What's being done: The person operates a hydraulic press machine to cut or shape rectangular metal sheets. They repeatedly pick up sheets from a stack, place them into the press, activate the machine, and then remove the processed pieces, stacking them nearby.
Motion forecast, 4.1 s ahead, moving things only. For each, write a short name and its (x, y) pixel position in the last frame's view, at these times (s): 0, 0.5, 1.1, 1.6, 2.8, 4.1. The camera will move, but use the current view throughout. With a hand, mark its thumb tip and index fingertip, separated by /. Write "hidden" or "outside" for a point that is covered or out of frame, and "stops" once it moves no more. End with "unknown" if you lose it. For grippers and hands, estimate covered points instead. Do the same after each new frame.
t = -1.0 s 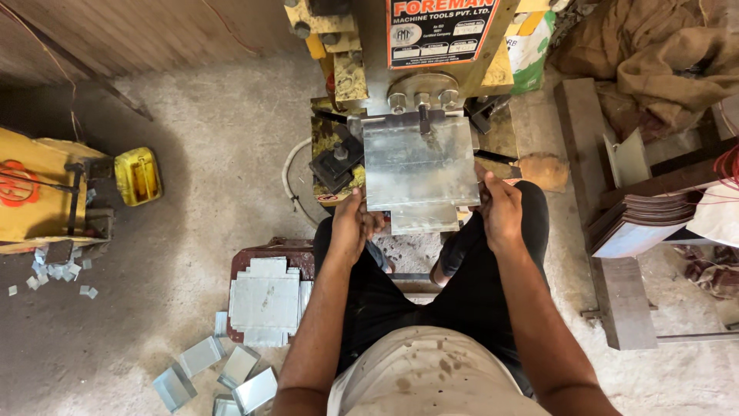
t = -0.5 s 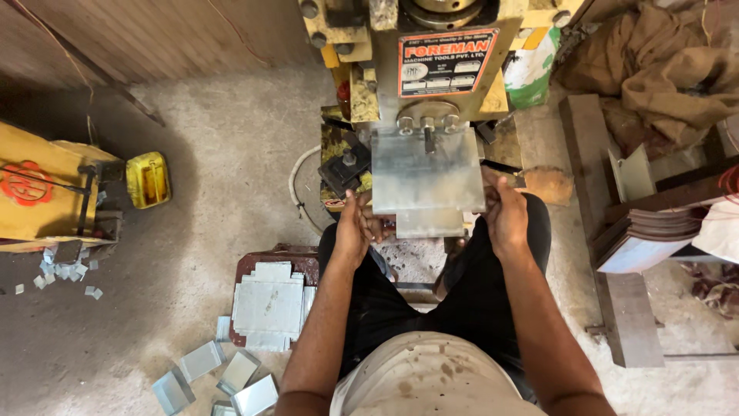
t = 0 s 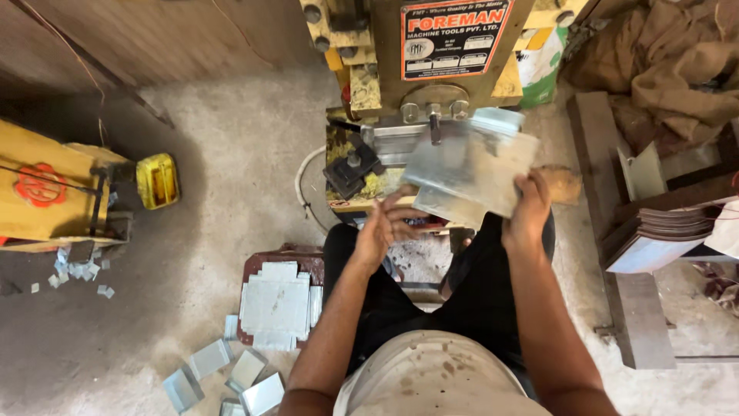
notched rectangular metal sheet: (471, 169) (428, 181) (431, 178) (433, 175) (425, 166) (444, 196)
left hand: (377, 204)/(404, 192) (406, 220)/(401, 197) (382, 211)/(386, 203) (369, 199)/(389, 198) (389, 202)/(390, 189) (434, 214)/(443, 236)
right hand: (516, 182)/(514, 167) (507, 208)/(499, 207) (491, 197)/(474, 195) (508, 181)/(473, 187) (446, 208)/(441, 206) (517, 196)/(489, 190)

